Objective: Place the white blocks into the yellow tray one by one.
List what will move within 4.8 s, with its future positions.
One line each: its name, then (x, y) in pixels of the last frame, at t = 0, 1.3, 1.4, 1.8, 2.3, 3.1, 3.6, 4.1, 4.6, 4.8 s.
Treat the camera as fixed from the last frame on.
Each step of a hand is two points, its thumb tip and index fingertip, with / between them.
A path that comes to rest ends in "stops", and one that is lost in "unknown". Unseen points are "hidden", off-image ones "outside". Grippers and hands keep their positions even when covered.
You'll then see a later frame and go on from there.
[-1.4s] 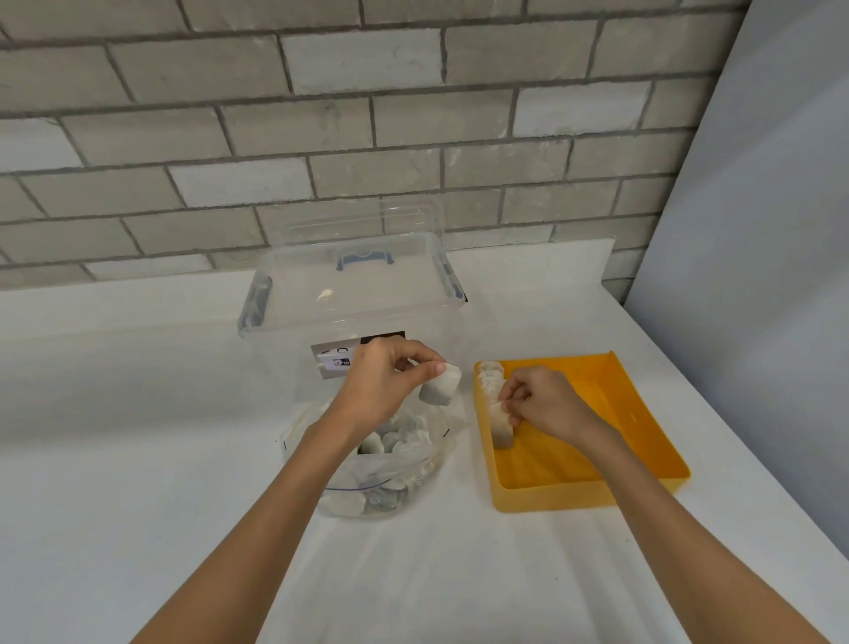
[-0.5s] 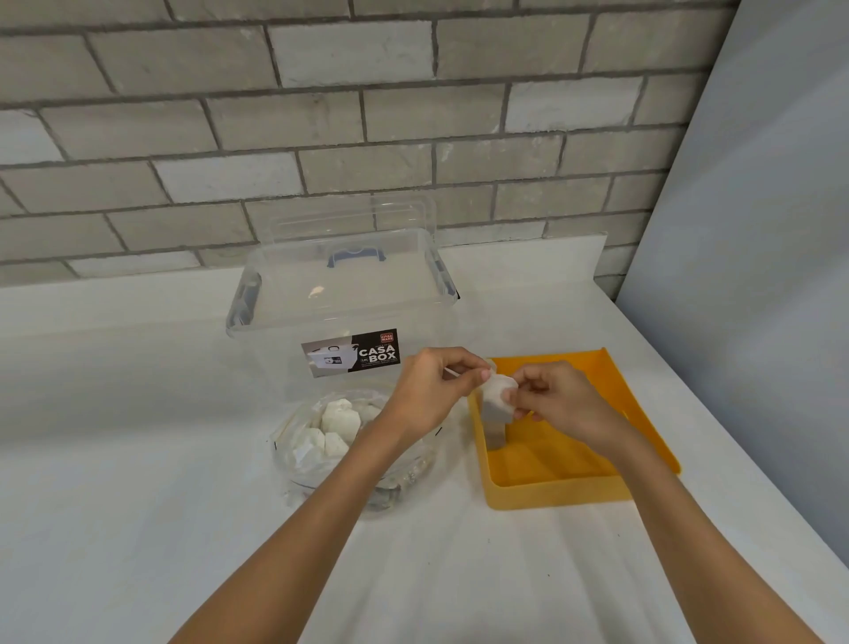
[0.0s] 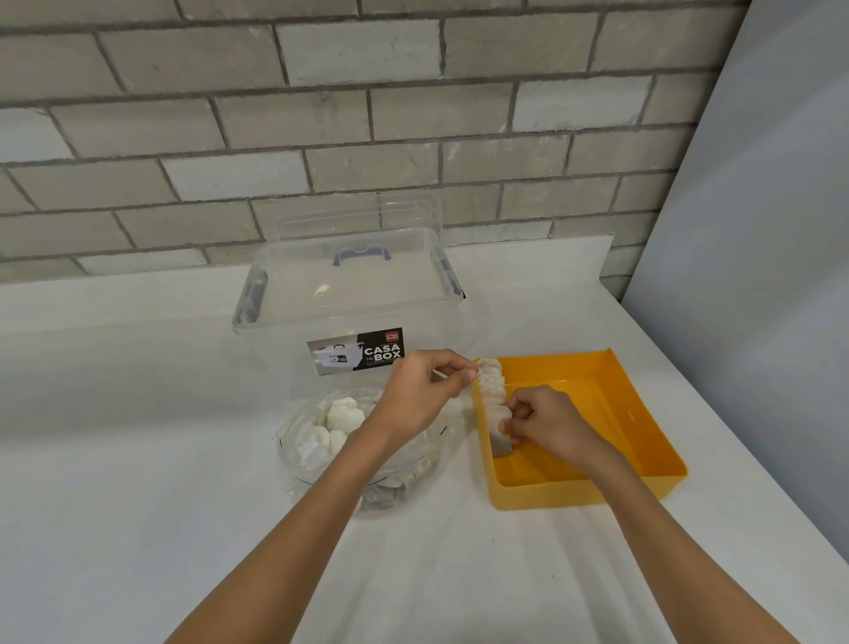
white block: hidden hidden (380, 412) (377, 404) (403, 368) (417, 348) (506, 397) (503, 445) stops
left hand: (474, 370)/(478, 370) (349, 417)/(364, 403) (349, 423)/(363, 404) (349, 401)/(360, 396) (396, 372)/(386, 341) (410, 354)/(422, 360) (456, 396)/(459, 387) (450, 399)/(454, 389) (441, 401)/(446, 393) (413, 395)/(417, 386)
right hand: (503, 427)/(506, 421) (381, 406)/(379, 396) (369, 417)/(376, 400) (384, 404)/(379, 396) (402, 379)/(402, 369) (422, 336)/(423, 335) (515, 381)/(513, 386) (504, 429)/(508, 426) (503, 426)/(510, 423) (515, 411)/(517, 411)

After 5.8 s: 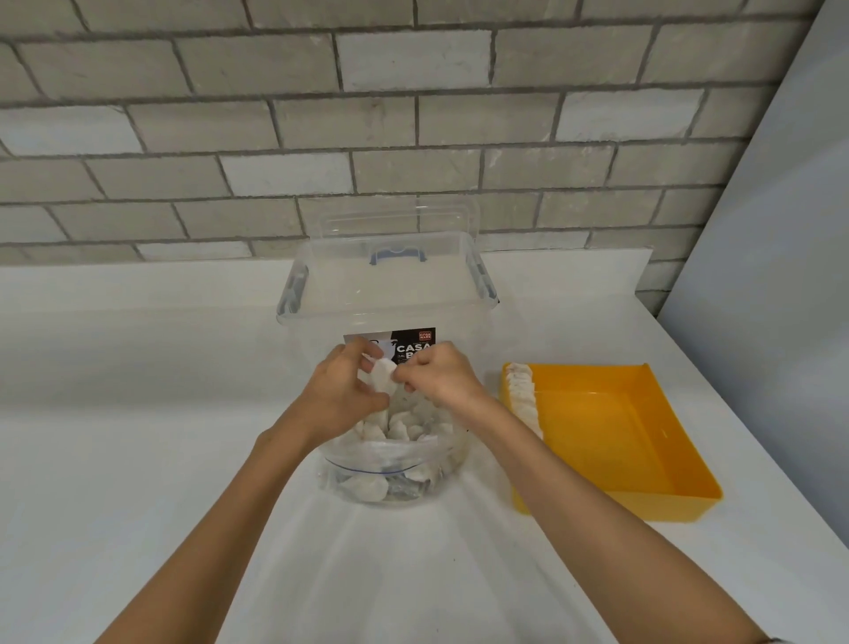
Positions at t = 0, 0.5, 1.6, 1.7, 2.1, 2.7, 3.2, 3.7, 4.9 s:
white block: (383, 377) (363, 373) (461, 373) (486, 375) (526, 387) (516, 395) (539, 412) (535, 462) (532, 467)
white block: hidden hidden (523, 375) (550, 389) (564, 446) (539, 460) (539, 461) hidden hidden
left hand: (387, 395)/(383, 356) (359, 364)/(361, 363) (456, 358)/(460, 363) (480, 357)/(485, 366) (519, 370)/(526, 377) (510, 378)/(516, 386) (537, 399)/(537, 400) (517, 407)/(521, 408) (390, 379)/(396, 375)
right hand: (395, 375)/(398, 384) (388, 374)/(387, 380) (545, 375)/(525, 364) (557, 380)/(546, 374) (557, 423)/(552, 426) (531, 433)/(534, 429) (543, 407)/(537, 399) (542, 458)/(544, 453) (454, 409)/(444, 412)

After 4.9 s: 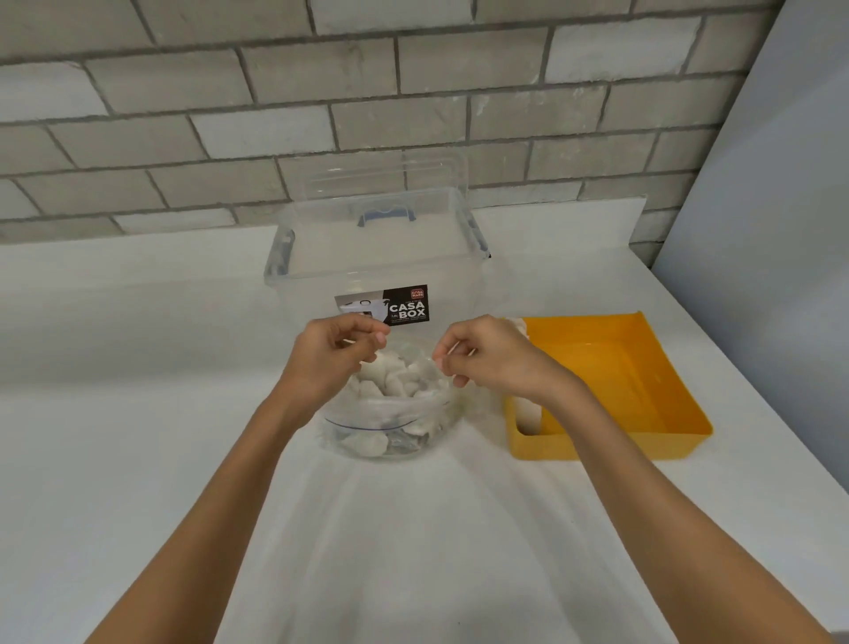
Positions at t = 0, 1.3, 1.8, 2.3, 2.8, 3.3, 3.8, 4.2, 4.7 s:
white block: hidden (393, 323) (475, 325) (537, 408) (528, 412) (536, 420) (536, 420) (536, 420) hidden
white block: hidden (378, 315) (437, 331) (484, 348) (489, 355) (525, 362) (552, 372) (567, 378) (540, 411)
left hand: (381, 335)/(387, 330) (384, 319)/(390, 303) (432, 324)/(440, 331) (474, 337)/(484, 342) (478, 343)/(488, 350) (513, 352)/(520, 360) (555, 358)/(573, 367) (526, 391)/(528, 388) (516, 384)/(519, 385)
right hand: (447, 361)/(438, 365) (402, 321)/(398, 319) (487, 315)/(485, 319) (547, 403)/(546, 402) (530, 416)/(533, 403) (538, 342)/(533, 343) (552, 351)/(534, 342) (564, 359)/(563, 362) (540, 407)/(542, 404)

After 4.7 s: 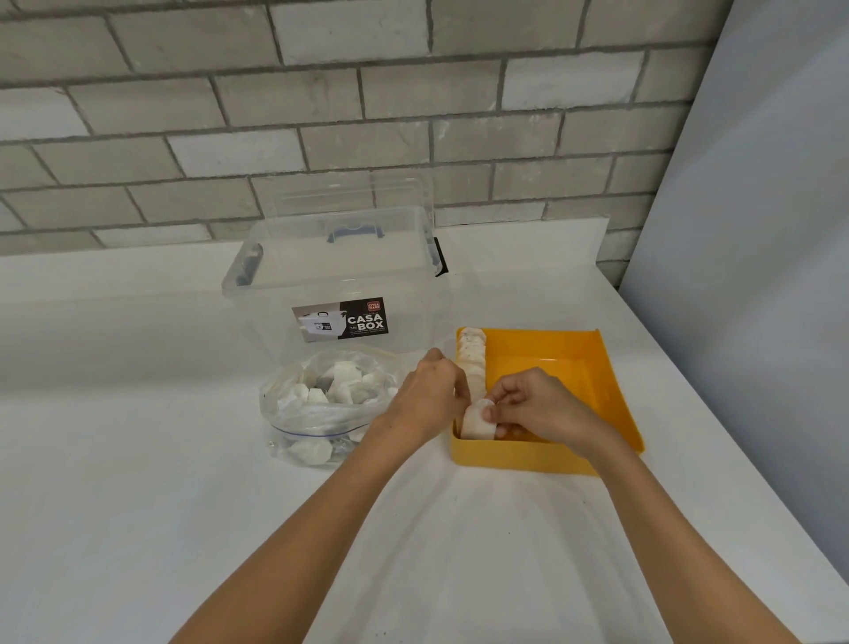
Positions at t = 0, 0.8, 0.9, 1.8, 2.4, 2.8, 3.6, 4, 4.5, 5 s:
white block: hidden hidden hidden hidden hidden hidden (366, 363) (446, 361) (486, 427) (480, 429)
left hand: (464, 395)/(467, 396) (468, 405)/(473, 397) (468, 404)/(471, 386) (454, 406)/(450, 393) (453, 422)/(455, 392) (372, 370)/(384, 357) (363, 375)/(369, 365) (446, 370)/(447, 369) (470, 418)/(463, 395) (468, 424)/(464, 399)
right hand: (483, 417)/(485, 414) (481, 422)/(482, 410) (481, 422)/(483, 409) (497, 428)/(497, 423) (489, 428)/(489, 414) (416, 370)/(409, 374) (373, 346)/(381, 353) (449, 355)/(450, 358) (493, 428)/(493, 429) (488, 433)/(486, 431)

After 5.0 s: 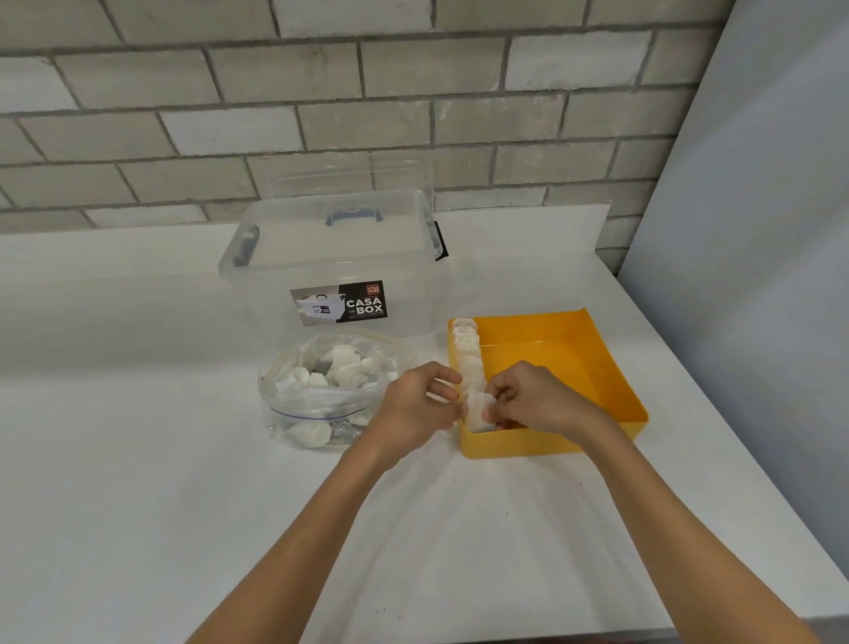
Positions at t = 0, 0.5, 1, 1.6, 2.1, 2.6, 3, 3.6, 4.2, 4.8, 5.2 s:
white block: hidden hidden hidden hidden hidden (339, 309) (326, 301) (376, 279) (442, 277) (450, 283) (432, 295)
white block: hidden hidden hidden hidden hidden hidden (326, 296) (376, 320) (471, 283) (504, 294) (492, 331)
left hand: (468, 407)/(464, 382) (458, 395)/(455, 374) (357, 327)/(363, 319) (323, 371)/(337, 363) (353, 342)/(356, 342) (351, 329)/(358, 321) (343, 315)/(348, 302) (388, 299)/(389, 293) (460, 286)/(466, 280) (469, 286)/(473, 286) (450, 293)/(454, 300)
right hand: (487, 416)/(486, 414) (484, 383)/(482, 381) (409, 342)/(404, 346) (370, 365)/(347, 367) (359, 350)/(352, 355) (358, 301)/(354, 295) (345, 302)/(347, 295) (386, 321)/(387, 313) (477, 293)/(475, 291) (512, 293)/(507, 289) (501, 325)/(498, 325)

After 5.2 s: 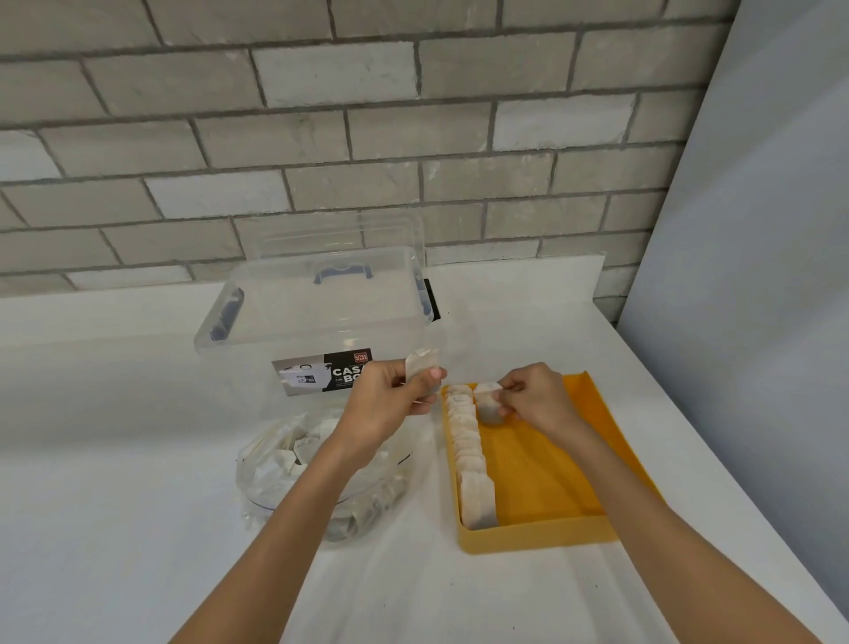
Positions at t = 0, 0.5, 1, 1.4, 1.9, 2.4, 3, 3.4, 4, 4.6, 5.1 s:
white block: (422, 370) (435, 375) (485, 379) (499, 407) (488, 405) (488, 406) (482, 408) stops
white block: hidden hidden hidden hidden hidden hidden hidden hidden (346, 398) (326, 397) (296, 411)
left hand: (441, 368)/(446, 374) (454, 400)/(448, 382) (491, 403)/(482, 387) (461, 416)/(451, 387) (462, 421)/(452, 391) (463, 423)/(452, 391) (368, 405)/(367, 393) (302, 443)/(321, 438) (327, 394)/(324, 392) (321, 375)/(324, 373) (292, 386)/(296, 383)
right hand: (499, 392)/(495, 391) (496, 395)/(506, 413) (490, 374)/(486, 377) (507, 403)/(507, 407) (503, 404)/(499, 402) (507, 406)/(503, 405) (416, 396)/(402, 399) (350, 469)/(327, 464) (363, 409)/(365, 402) (332, 402)/(336, 397) (313, 447)/(312, 446)

